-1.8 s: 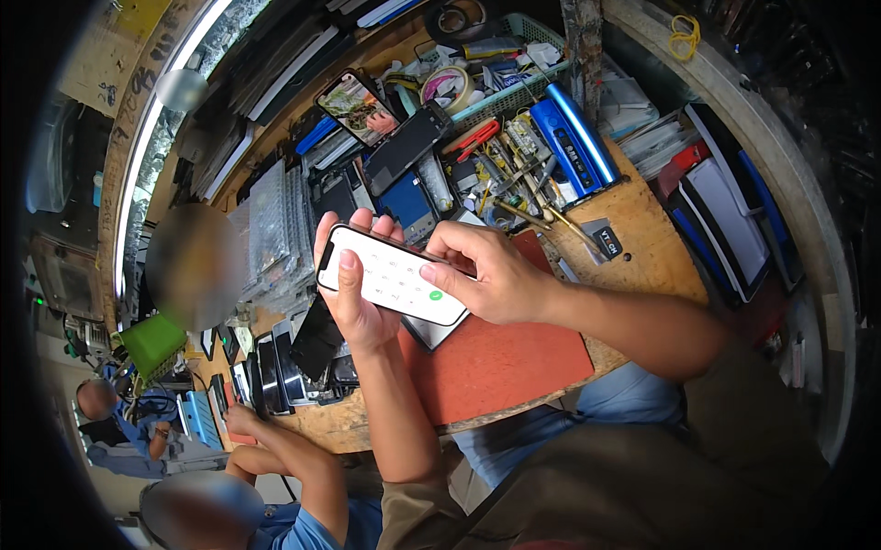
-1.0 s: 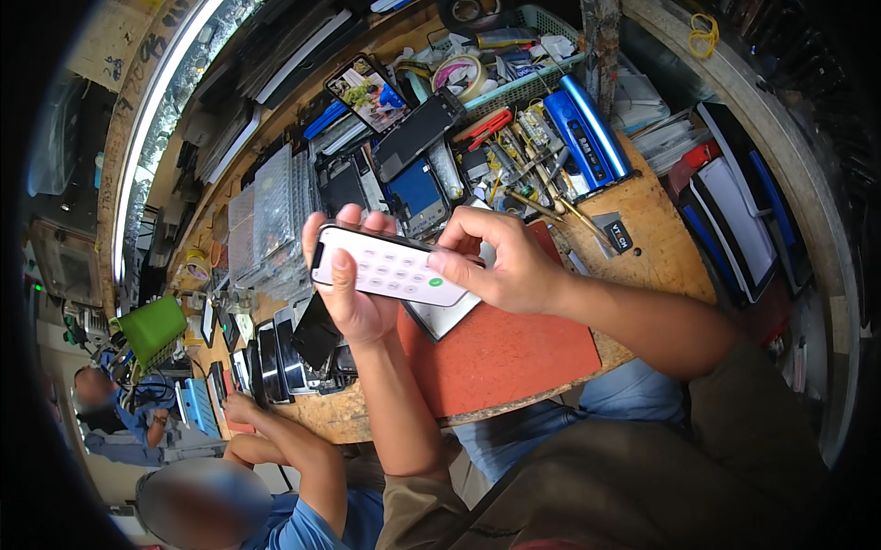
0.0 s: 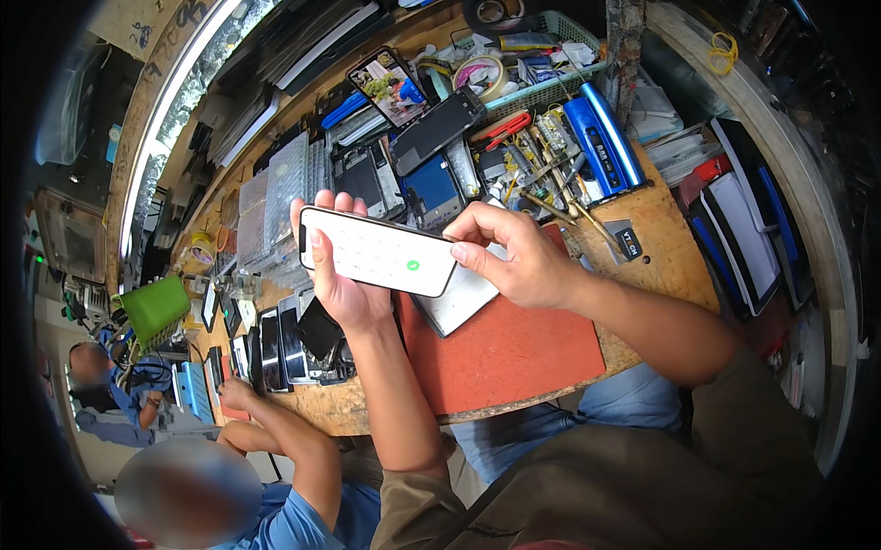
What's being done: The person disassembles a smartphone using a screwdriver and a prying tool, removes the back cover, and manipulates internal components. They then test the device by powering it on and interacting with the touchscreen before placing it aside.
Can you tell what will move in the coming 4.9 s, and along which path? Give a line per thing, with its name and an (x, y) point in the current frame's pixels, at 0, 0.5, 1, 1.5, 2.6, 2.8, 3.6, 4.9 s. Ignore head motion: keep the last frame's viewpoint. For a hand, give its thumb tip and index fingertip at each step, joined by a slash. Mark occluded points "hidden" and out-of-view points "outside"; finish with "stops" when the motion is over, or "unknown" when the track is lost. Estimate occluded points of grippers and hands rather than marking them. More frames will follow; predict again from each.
black-framed smartphone: (377, 253) (434, 259) (477, 304) (484, 190) (497, 268) (522, 277) (465, 273) (448, 228)
left hand: (308, 237)/(298, 199) (401, 231)/(387, 179) (499, 267)/(450, 173) (428, 209)/(432, 206) (449, 221)/(462, 219) (458, 223)/(459, 199) (414, 211)/(437, 218) (414, 216)/(428, 212)
right hand: (449, 252)/(449, 246) (454, 237)/(458, 223) (469, 253)/(471, 257) (529, 133)/(525, 156) (471, 233)/(496, 235) (474, 224)/(497, 224) (489, 202)/(478, 211) (484, 202)/(478, 189)

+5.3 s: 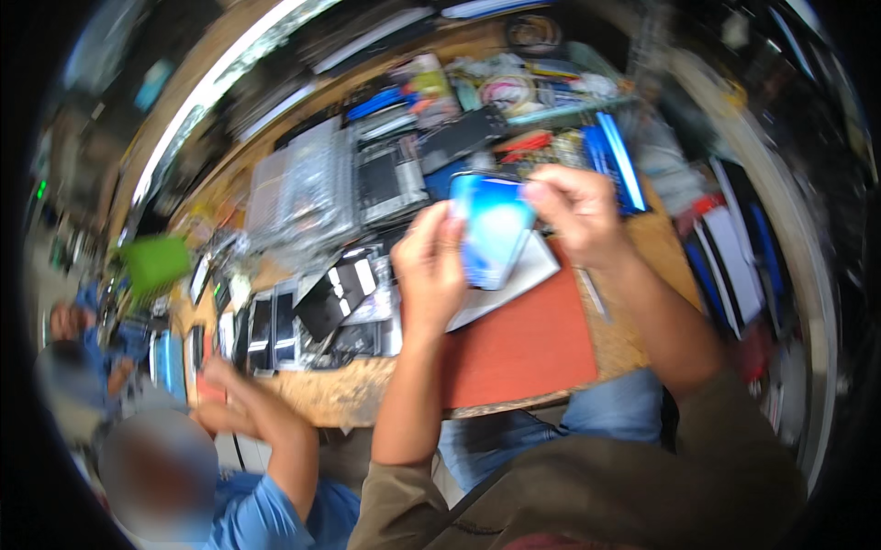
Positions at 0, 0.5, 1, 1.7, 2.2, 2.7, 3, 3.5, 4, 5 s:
black-framed smartphone: (491, 230) (522, 258) (456, 199) (454, 176) (490, 147) (347, 258) (367, 258) (368, 251) (410, 261) (475, 279)
left hand: (457, 216)/(461, 210) (517, 222)/(516, 224) (400, 193)/(417, 189) (518, 233)/(467, 182) (386, 201)/(355, 176) (345, 212)/(303, 182) (336, 196)/(315, 198) (366, 192)/(337, 194) (447, 209)/(399, 203) (515, 274)/(477, 237)
right hand: (526, 195)/(527, 208) (543, 184)/(552, 213) (514, 195)/(509, 219) (523, 183)/(516, 202) (550, 143)/(531, 148) (482, 245)/(477, 242) (455, 307)/(458, 301) (469, 252)/(486, 248) (490, 234)/(499, 233) (495, 231)/(480, 196)

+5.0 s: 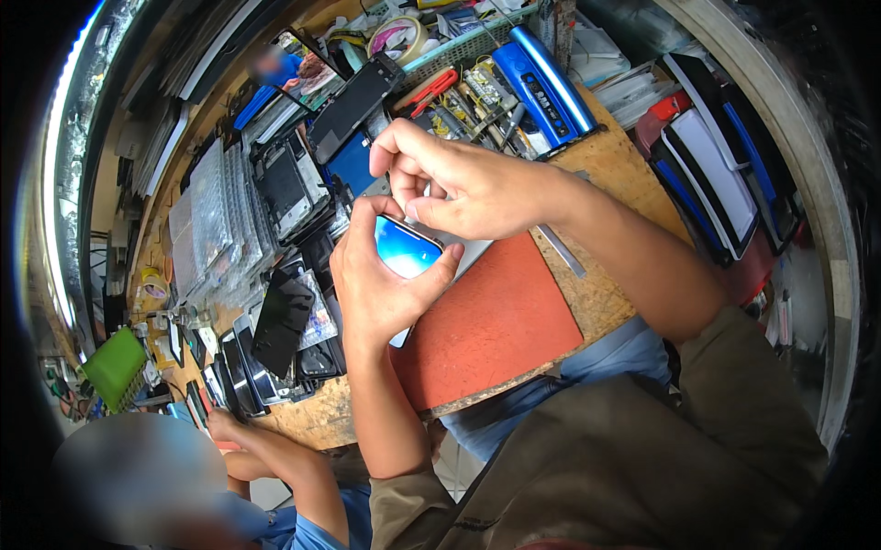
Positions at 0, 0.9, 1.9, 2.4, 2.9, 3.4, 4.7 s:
black-framed smartphone: (409, 268) (324, 280) (340, 265) (336, 270) (319, 277) (307, 298) (351, 270)
white rectangular pad with dark border: (468, 250) (468, 250) (468, 250) (468, 250) (468, 250) (420, 227) (421, 258)
left hand: (453, 248)/(397, 218) (333, 217)/(292, 221) (349, 197)/(310, 210) (345, 200)/(303, 212) (305, 206)/(281, 221) (259, 226)/(256, 229) (367, 213)/(329, 211)
right hand: (413, 207)/(383, 172) (404, 213)/(387, 196) (436, 281)/(437, 269) (437, 248)/(438, 236) (408, 258)/(425, 242) (394, 302)/(402, 288) (392, 224)/(393, 224)

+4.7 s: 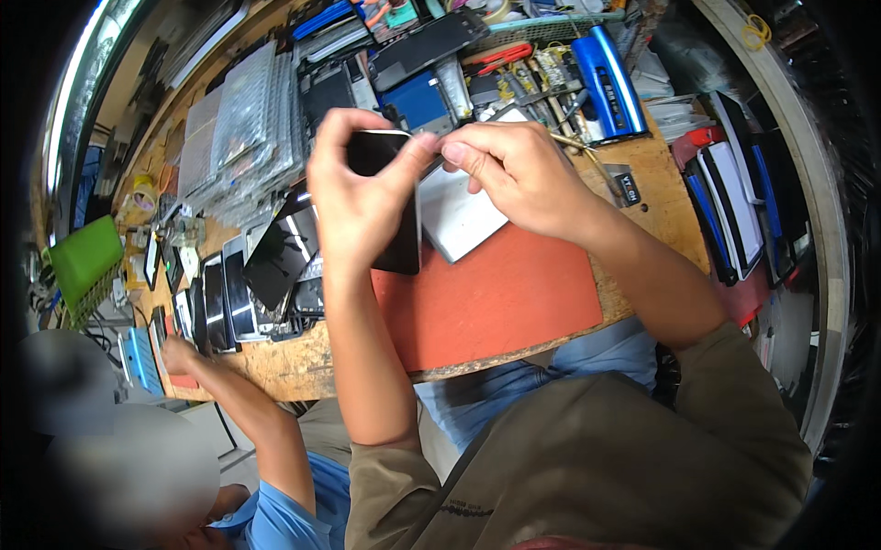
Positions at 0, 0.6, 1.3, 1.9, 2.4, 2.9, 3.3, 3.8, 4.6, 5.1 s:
black-framed smartphone: (391, 199) (348, 205) (341, 210) (390, 191) (426, 192) (417, 192) (441, 200) (431, 215) (441, 221) (459, 242)
white rectangular pad with dark border: (468, 203) (488, 175) (491, 160) (471, 185) (476, 178) stops
thin dark screwdriver: hidden hidden hidden hidden hidden (508, 112) (512, 115) (594, 28) hidden hidden
left hand: (428, 144)/(383, 134) (332, 124)/(307, 132) (328, 124)/(302, 129) (399, 114)/(359, 124) (446, 120)/(400, 122) (441, 122)/(396, 126) (468, 131)/(419, 129) (446, 140)/(412, 151) (463, 152)/(421, 155) (508, 194)/(463, 177)
right hand: (450, 161)/(447, 164) (438, 273)/(442, 261) (451, 258)/(446, 257) (468, 187)/(467, 176) (536, 79)/(547, 78) (538, 114)/(531, 94) (519, 126)/(511, 105) (586, 43)/(587, 46) (538, 64)/(539, 64) (556, 31)/(563, 18)

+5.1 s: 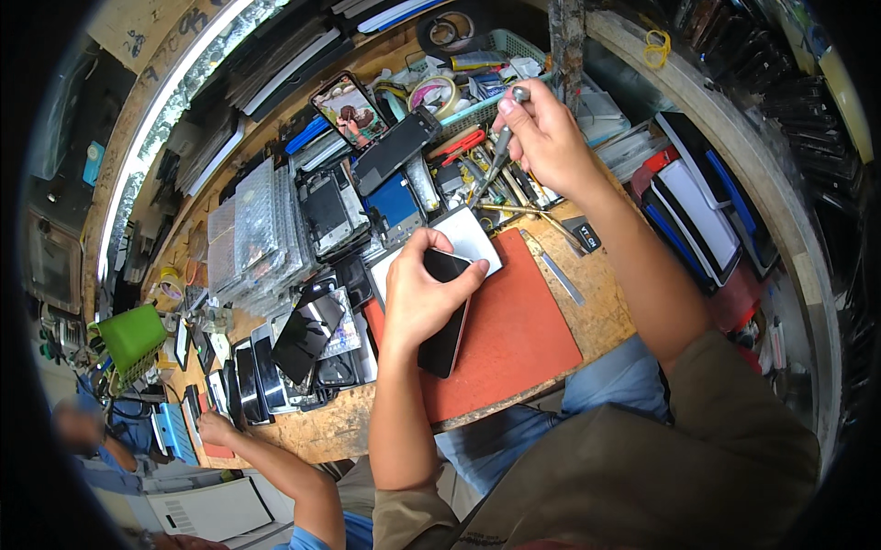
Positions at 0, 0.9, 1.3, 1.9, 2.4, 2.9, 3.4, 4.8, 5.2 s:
black-framed smartphone: (446, 313) (455, 316) (454, 317) (452, 316) (452, 315) (462, 311) (463, 307) (448, 310) (449, 311)
silver precision screwdriver: (500, 146) (473, 192) (475, 192) (476, 195) (480, 196) (492, 193) (503, 166) (464, 185) (457, 184)
left hand: (480, 267)/(441, 259) (492, 280)/(450, 264) (491, 280)/(450, 260) (491, 278)/(449, 237) (493, 274)/(449, 236) (501, 265)/(466, 241) (495, 256)/(461, 246) (480, 266)/(443, 258) (481, 264)/(444, 258)
right hand: (493, 114)/(498, 98) (456, 173)/(454, 166) (463, 170)/(458, 170) (465, 166)/(452, 168) (473, 168)/(454, 172) (484, 181)/(467, 166) (491, 130)/(486, 109) (457, 159)/(454, 134) (449, 176)/(442, 134)

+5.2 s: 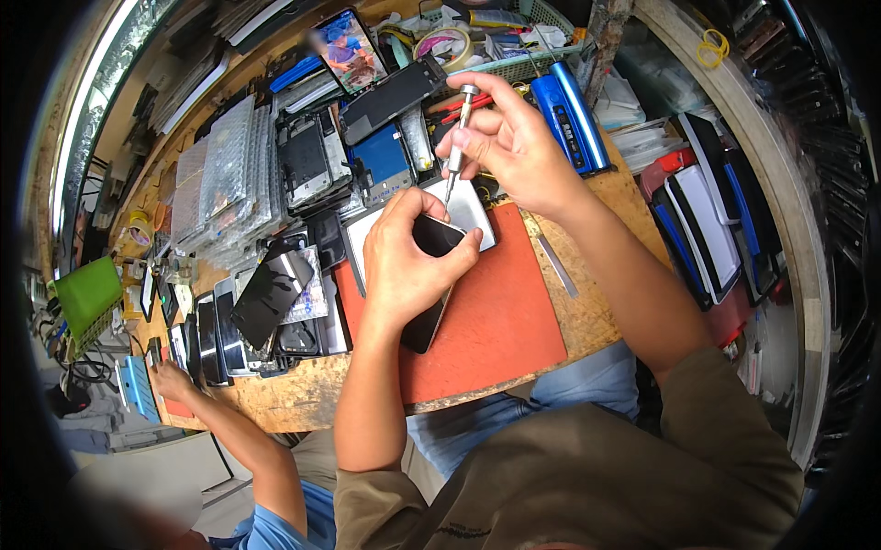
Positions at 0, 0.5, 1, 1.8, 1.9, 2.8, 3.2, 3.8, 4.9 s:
silver precision screwdriver: (458, 144) (459, 141) (462, 140) (464, 139) (465, 139) (463, 142) (459, 142) (458, 143) (477, 114)
left hand: (472, 238)/(431, 226) (473, 236)/(434, 224) (476, 231)/(436, 221) (472, 227)/(435, 219) (472, 227)/(435, 220) (473, 231)/(436, 222) (471, 229)/(434, 224) (470, 228)/(433, 224) (456, 228)/(420, 226)
right hand: (451, 134)/(450, 86) (446, 145)/(452, 83) (449, 147)/(459, 82) (449, 147)/(459, 82) (448, 150)/(458, 85) (447, 146)/(453, 85) (444, 148)/(453, 85) (442, 153)/(452, 85) (461, 126)/(485, 54)

